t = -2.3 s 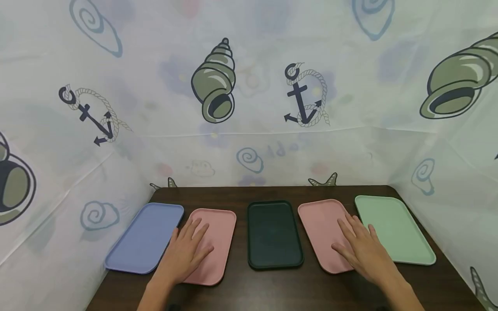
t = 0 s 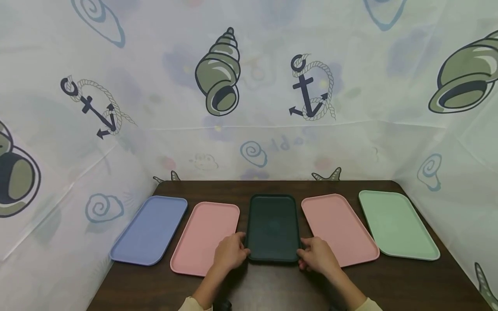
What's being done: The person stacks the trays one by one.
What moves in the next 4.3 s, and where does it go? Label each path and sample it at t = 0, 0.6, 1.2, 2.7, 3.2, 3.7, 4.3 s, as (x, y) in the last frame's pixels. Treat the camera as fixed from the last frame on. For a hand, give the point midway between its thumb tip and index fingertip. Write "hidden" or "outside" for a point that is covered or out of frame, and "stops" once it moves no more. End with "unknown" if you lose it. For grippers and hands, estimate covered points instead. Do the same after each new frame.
dark green tray: (273, 228) (271, 229) (268, 233) (280, 220) stops
left hand: (241, 242) (238, 243) (237, 245) (251, 241) (301, 258) (315, 252) (316, 250)
right hand: (292, 245) (289, 247) (288, 250) (318, 238) (356, 221) (354, 219) (355, 226)

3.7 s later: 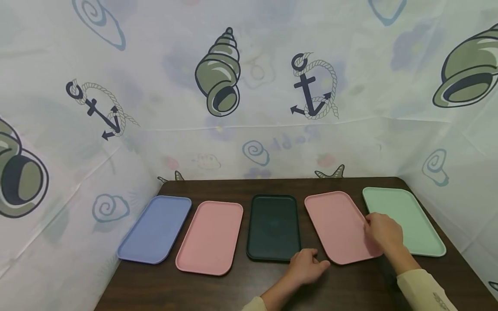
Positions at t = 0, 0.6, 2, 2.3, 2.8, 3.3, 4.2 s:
pink tray: (342, 225) (341, 231) (336, 225) (322, 222) (294, 223) (280, 224) (275, 225)
left hand: (317, 256) (318, 254) (304, 249) (292, 250) (263, 253) (249, 251) (244, 253)
right hand: (359, 222) (360, 230) (359, 229) (344, 226) (316, 227) (299, 227) (291, 228)

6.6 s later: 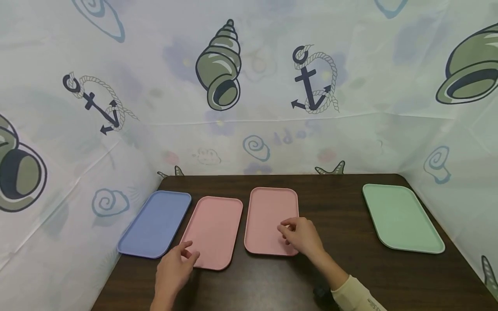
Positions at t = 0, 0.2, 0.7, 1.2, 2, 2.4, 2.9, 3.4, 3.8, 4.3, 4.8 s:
pink tray: (211, 232) (211, 232) (211, 232) (211, 231) (211, 232) (210, 233) (209, 232) (218, 219) (235, 214) (256, 210) (271, 213)
left hand: (189, 247) (172, 251) (171, 252) (173, 250) (174, 253) (173, 255) (173, 258) (184, 246) (201, 241) (223, 238) (238, 236)
right hand: (272, 226) (252, 240) (230, 259) (230, 257) (226, 256) (226, 257) (229, 246) (240, 235) (258, 230) (280, 228) (292, 231)

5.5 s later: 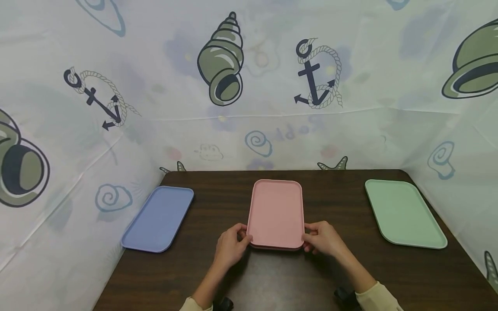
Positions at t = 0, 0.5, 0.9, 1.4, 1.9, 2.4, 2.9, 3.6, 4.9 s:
left hand: (244, 232) (244, 233) (243, 234) (243, 235) (243, 235) (242, 236) (241, 227) (298, 231) (379, 237)
right hand: (296, 231) (295, 230) (294, 231) (295, 232) (296, 232) (300, 233) (336, 229) (425, 234) (439, 239)

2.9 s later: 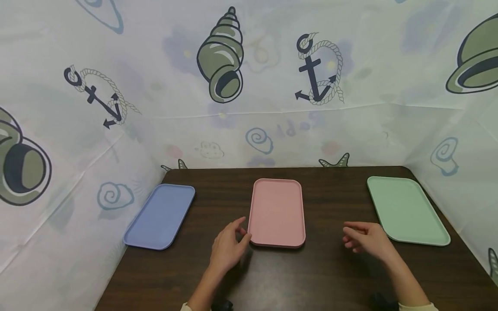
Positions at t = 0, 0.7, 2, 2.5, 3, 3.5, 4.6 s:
light green tray: (407, 210) (407, 210) (407, 208) (408, 210) (406, 210) (406, 211) (397, 206)
left hand: (241, 225) (299, 228) (380, 234) (382, 234) (378, 233) (376, 233) (365, 234)
right hand: (337, 226) (428, 231) (442, 237) (442, 238) (440, 239) (430, 247) (428, 242)

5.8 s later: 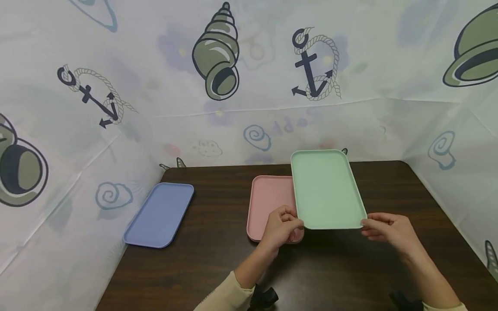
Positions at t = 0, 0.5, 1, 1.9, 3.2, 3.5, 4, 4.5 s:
light green tray: (327, 188) (300, 192) (284, 195) (275, 202) (276, 204) stops
left hand: (294, 221) (266, 223) (249, 224) (241, 225) (242, 228) stops
right hand: (356, 218) (326, 222) (308, 226) (295, 233) stops

